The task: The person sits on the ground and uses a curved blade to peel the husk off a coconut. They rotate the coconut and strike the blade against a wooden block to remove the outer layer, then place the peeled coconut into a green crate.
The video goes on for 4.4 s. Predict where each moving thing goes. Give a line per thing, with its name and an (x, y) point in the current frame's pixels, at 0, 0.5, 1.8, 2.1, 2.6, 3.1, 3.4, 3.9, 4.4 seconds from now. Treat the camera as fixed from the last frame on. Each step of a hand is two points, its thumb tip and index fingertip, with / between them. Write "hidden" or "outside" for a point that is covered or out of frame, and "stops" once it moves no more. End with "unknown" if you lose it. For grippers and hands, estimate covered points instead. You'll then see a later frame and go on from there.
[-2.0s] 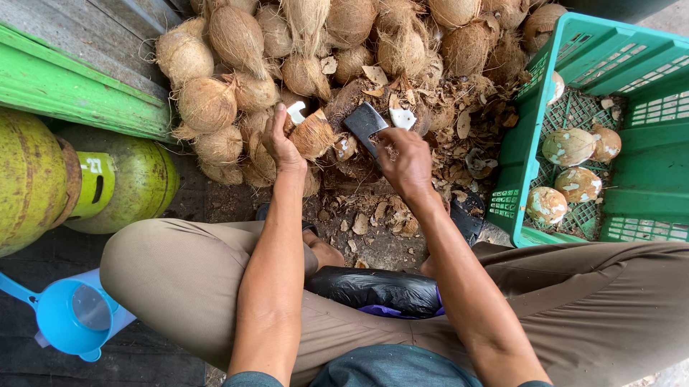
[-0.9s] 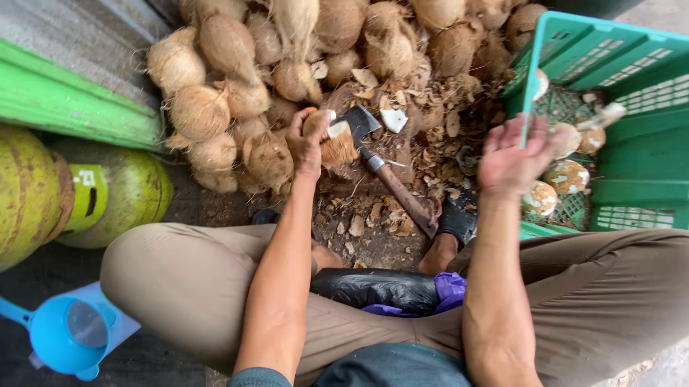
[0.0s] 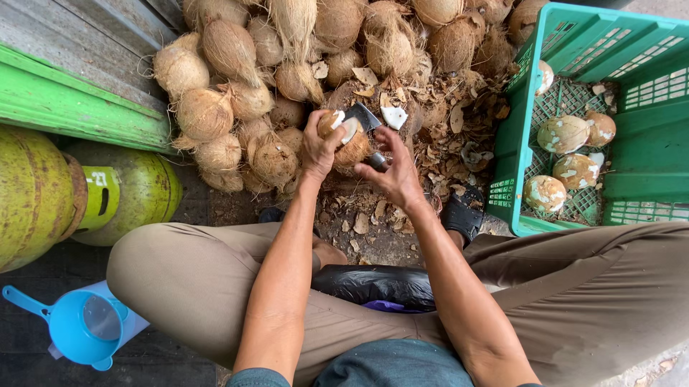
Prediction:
hatchet with wooden handle: (378, 160) (378, 160) (378, 160) (378, 160) (375, 161) (390, 148) (442, 129) (441, 124) (445, 122)
coconut half with white flesh: (351, 146) (384, 146) (408, 131) (388, 129) (340, 106) (319, 116) (358, 140) (336, 144) (336, 144)
brown-skinned coconut chunk: (331, 123) (365, 125) (566, 153) (530, 173) stops
left hand: (344, 130)/(333, 116) (377, 132)/(364, 113) (383, 73)/(340, 65) (382, 134)/(371, 107) (321, 102)/(297, 71) (301, 118)/(287, 94) (347, 143)/(337, 123) (379, 104)/(375, 84) (378, 106)/(388, 97)
right hand: (356, 173)/(383, 129) (365, 171)/(397, 119) (389, 163)/(427, 106) (376, 177)/(419, 102) (378, 183)/(390, 175) (385, 172)/(388, 173) (426, 153)/(430, 156) (418, 151)/(424, 145) (422, 148)/(427, 140)

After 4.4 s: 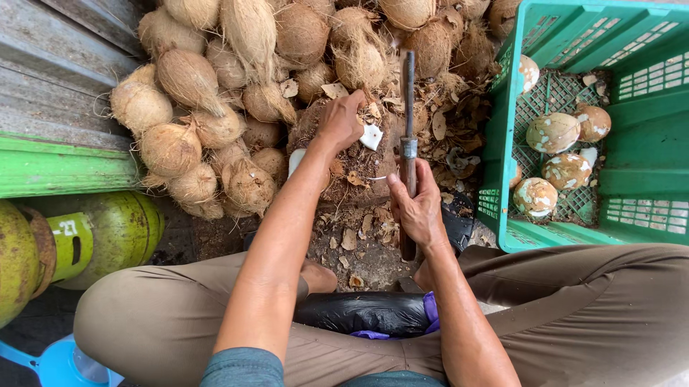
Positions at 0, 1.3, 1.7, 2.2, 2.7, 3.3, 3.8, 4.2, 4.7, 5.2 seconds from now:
hatchet with wooden handle: (408, 149) (391, 181) (381, 184) (381, 176) (378, 172) (377, 170) (382, 167) (386, 162) (378, 167) (378, 161)
triangular white coconut piece: (370, 135) (358, 137) (354, 135) (353, 136) (362, 134) (360, 131) (362, 133) (364, 131) (358, 133) (362, 128)
left hand: (350, 120)/(359, 110) (338, 127)/(348, 123) (331, 128)/(339, 121) (327, 130)/(329, 139) (338, 129)/(335, 136) (337, 122)/(344, 115) (342, 121)/(344, 117) (345, 123)/(344, 124) (339, 123)/(339, 125) (338, 124)/(341, 132)
right hand: (388, 176)/(395, 164) (383, 193)/(392, 197) (377, 195)/(385, 196) (380, 187)/(388, 196) (380, 186)/(391, 190) (379, 183)/(390, 191) (383, 175)/(391, 181) (387, 174)/(393, 184) (382, 178)/(394, 194) (380, 174)/(396, 191)

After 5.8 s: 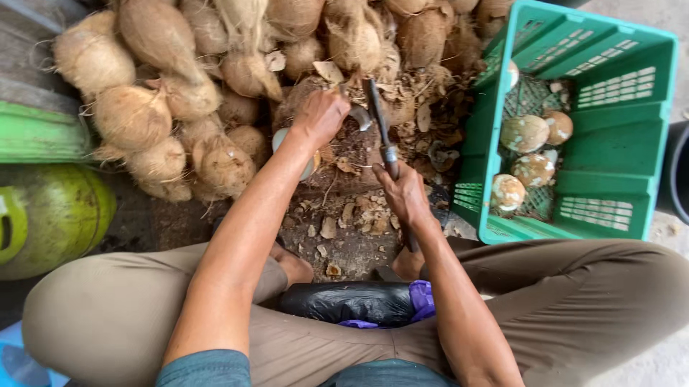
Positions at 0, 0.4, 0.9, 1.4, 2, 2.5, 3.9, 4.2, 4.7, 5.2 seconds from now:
hatchet with wooden handle: (389, 154) (399, 147) (402, 151) (411, 153) (406, 153) (415, 148) (394, 155) (390, 156) (391, 159) (392, 149)
triangular white coconut piece: (361, 117) (367, 102) (378, 90) (378, 90) (361, 106) (366, 110) (360, 116) (358, 117) (361, 116) (359, 109)
left hand: (335, 106)/(337, 116) (350, 104)/(342, 89) (317, 51)/(311, 67) (324, 63)/(320, 86) (348, 105)/(336, 88) (351, 92)/(357, 86) (341, 97)/(338, 93) (337, 101)/(331, 99) (340, 108)/(335, 106) (346, 108)/(337, 98)
right hand: (379, 167)/(389, 184) (387, 160)/(399, 180) (388, 166)/(397, 182) (395, 161)/(403, 177) (394, 166)/(407, 185) (398, 163)/(408, 181) (381, 164)/(390, 182) (377, 169)/(386, 188) (378, 170)/(385, 187) (377, 163)/(392, 182)

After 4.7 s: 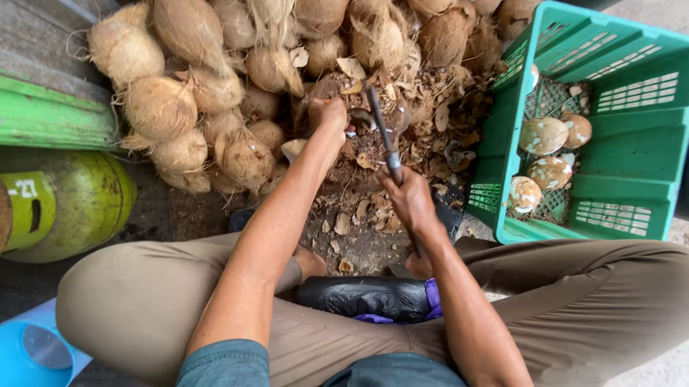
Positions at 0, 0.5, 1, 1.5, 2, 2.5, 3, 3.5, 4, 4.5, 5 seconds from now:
hatchet with wooden handle: (393, 160) (394, 151) (407, 152) (402, 150) (390, 154) (390, 160) (404, 142) (388, 153) (402, 149) (435, 143) (376, 160)
triangular white coconut piece: (363, 117) (362, 110) (365, 114) (368, 106) (361, 114) (358, 124) (361, 120) (359, 120) (381, 109) hidden hidden
left hand: (341, 110)/(336, 108) (348, 109)/(339, 99) (347, 109)/(337, 98) (339, 114)/(328, 102) (340, 113)/(331, 103) (340, 109)/(330, 100) (342, 105)/(333, 97) (338, 104)/(329, 100) (317, 75)/(313, 93) (262, 73)/(266, 85) (290, 187)/(287, 187)
right hand: (380, 171)/(387, 188) (379, 164)/(393, 183) (391, 164)/(398, 182) (384, 169)/(393, 187) (377, 163)/(390, 182) (378, 169)/(389, 185) (385, 158)/(399, 178) (377, 168)/(395, 183) (386, 159)/(396, 180) (414, 153)/(422, 172) (365, 173)/(378, 190)

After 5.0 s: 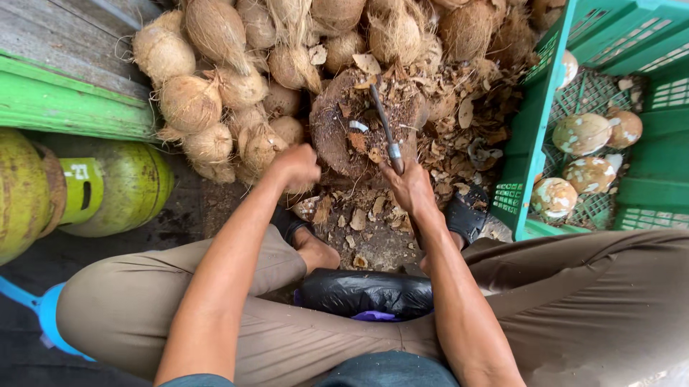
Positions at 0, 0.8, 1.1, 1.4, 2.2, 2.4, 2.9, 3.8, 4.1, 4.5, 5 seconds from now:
hatchet with wooden handle: (394, 152) (463, 135) (419, 134) (419, 141) (423, 147) (407, 151) (397, 163) (407, 146) (412, 142) (413, 141) (393, 152)
coconut half with white flesh: hidden (315, 215) (320, 202) (399, 148) (401, 122) (386, 126) (379, 128) (378, 110) stops
left hand: (311, 177)/(309, 177) (316, 223)/(300, 187) (311, 210)/(298, 171) (360, 175)/(347, 127) (346, 118)/(339, 89) (338, 124)/(337, 98) (347, 99)/(339, 116) (334, 91)/(337, 101) (334, 91)/(337, 100) (336, 97)/(336, 108) (335, 94)/(334, 109)
right hand: (383, 164)/(396, 182) (431, 138)/(431, 155) (404, 149)/(407, 167) (402, 152)/(410, 174) (407, 162)/(411, 179) (394, 167)/(403, 186) (384, 176)/(395, 196) (391, 156)/(396, 178) (395, 152)/(400, 174) (394, 153)/(397, 173) (378, 163)/(384, 182)

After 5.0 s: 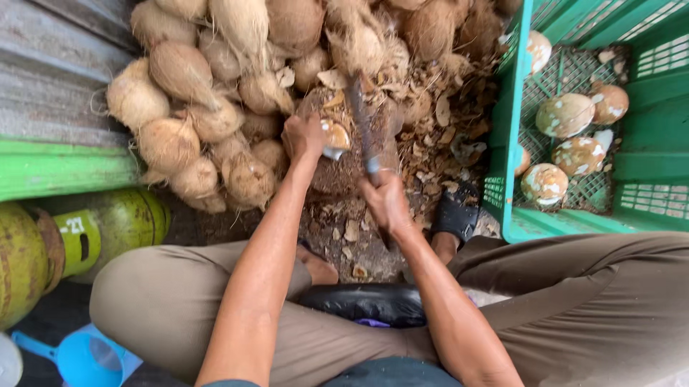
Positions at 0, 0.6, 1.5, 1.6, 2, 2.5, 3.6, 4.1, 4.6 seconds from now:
coconut half with white flesh: (332, 138) (333, 142) (330, 140) (330, 140) (329, 137) (333, 147) (329, 147) (326, 155) (331, 154)
left hand: (313, 115)/(315, 129) (315, 110)/(320, 133) (304, 121)/(318, 133) (307, 120)/(315, 127) (306, 120)/(313, 127) (310, 120)/(313, 127) (332, 128)/(308, 120) (312, 136)/(312, 132) (307, 136)/(316, 136)
right hand: (359, 178)/(367, 195) (360, 184)/(374, 200) (353, 181)/(363, 197) (352, 180)/(367, 197) (347, 177)/(360, 195) (350, 182)/(364, 198) (368, 182)/(377, 196) (356, 193)/(370, 207) (355, 188)/(366, 204)

